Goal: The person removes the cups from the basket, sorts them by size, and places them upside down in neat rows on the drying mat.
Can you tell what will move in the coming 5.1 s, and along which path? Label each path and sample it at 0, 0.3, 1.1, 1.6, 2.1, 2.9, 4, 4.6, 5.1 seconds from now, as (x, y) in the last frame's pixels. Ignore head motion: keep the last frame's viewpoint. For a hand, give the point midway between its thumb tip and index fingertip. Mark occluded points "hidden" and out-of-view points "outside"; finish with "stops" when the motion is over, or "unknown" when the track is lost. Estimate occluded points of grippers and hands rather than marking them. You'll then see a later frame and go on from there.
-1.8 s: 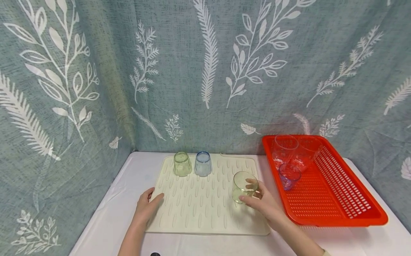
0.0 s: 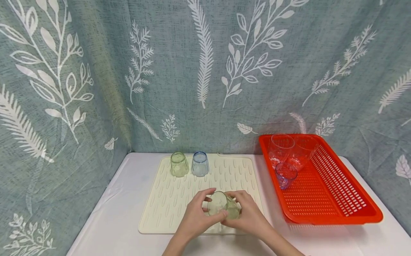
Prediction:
small green cup: (224, 206) (223, 206) (219, 195) (217, 196) (220, 188) (225, 172) (220, 165) stops
left hand: (214, 197) (214, 199) (198, 186) (196, 188) (179, 186) (145, 193) stops
right hand: (214, 205) (214, 205) (217, 190) (215, 193) (219, 184) (221, 168) (213, 158) (213, 159) (217, 159)

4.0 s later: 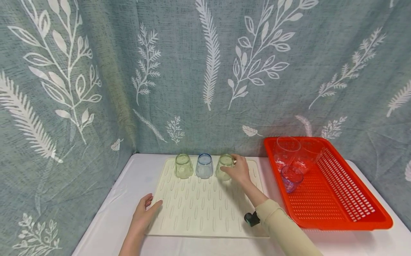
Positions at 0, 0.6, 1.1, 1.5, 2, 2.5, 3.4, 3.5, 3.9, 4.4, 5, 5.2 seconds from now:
right hand: (218, 160) (218, 161) (222, 161) (229, 162) (250, 162) (280, 161) (290, 176) (290, 176) (285, 177) (280, 178) stops

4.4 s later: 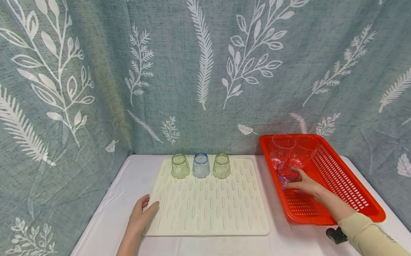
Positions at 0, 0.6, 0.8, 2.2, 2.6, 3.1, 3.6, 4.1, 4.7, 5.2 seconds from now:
small blue cup: (288, 176) (290, 176) (291, 174) (266, 171) (248, 181) (239, 192) (237, 195) (232, 194) (227, 201) (224, 203)
right hand: (276, 175) (277, 175) (278, 172) (255, 170) (237, 181) (229, 191) (228, 195) (224, 193) (216, 201) (216, 201)

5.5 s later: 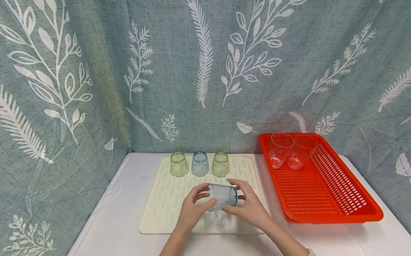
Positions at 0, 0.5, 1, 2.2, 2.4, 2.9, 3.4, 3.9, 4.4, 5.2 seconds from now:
small blue cup: (222, 197) (220, 193) (221, 193) (242, 165) stops
left hand: (205, 188) (200, 187) (200, 188) (147, 194) stops
right hand: (216, 191) (219, 188) (219, 188) (236, 161) (234, 159) (233, 159) (233, 158) (234, 154) (265, 137) (300, 139)

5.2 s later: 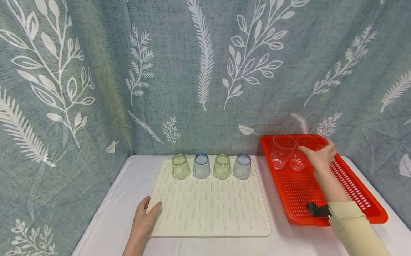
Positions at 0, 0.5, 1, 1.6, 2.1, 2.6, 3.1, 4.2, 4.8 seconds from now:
tall pink cup: (304, 154) (304, 154) (303, 154) (304, 154) (305, 154) (315, 150) (319, 145) (249, 179) (239, 192)
right hand: (302, 141) (302, 154) (292, 154) (292, 154) (292, 152) (304, 148) (304, 143) (239, 181) (229, 191)

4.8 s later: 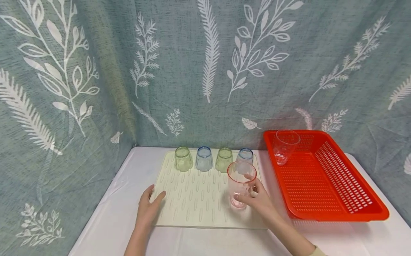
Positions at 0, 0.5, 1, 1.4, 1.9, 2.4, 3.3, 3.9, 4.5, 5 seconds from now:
tall pink cup: (241, 184) (235, 187) (226, 190) (222, 194) (225, 194) (220, 189) (213, 189) (210, 179) (193, 179) (183, 178)
left hand: (152, 185) (186, 180) (205, 183) (213, 185) (205, 183) (191, 180) (183, 181) (151, 188) (148, 191) (149, 192)
right hand: (231, 184) (226, 186) (221, 191) (219, 194) (220, 191) (225, 183) (220, 183) (215, 171) (191, 167) (176, 169)

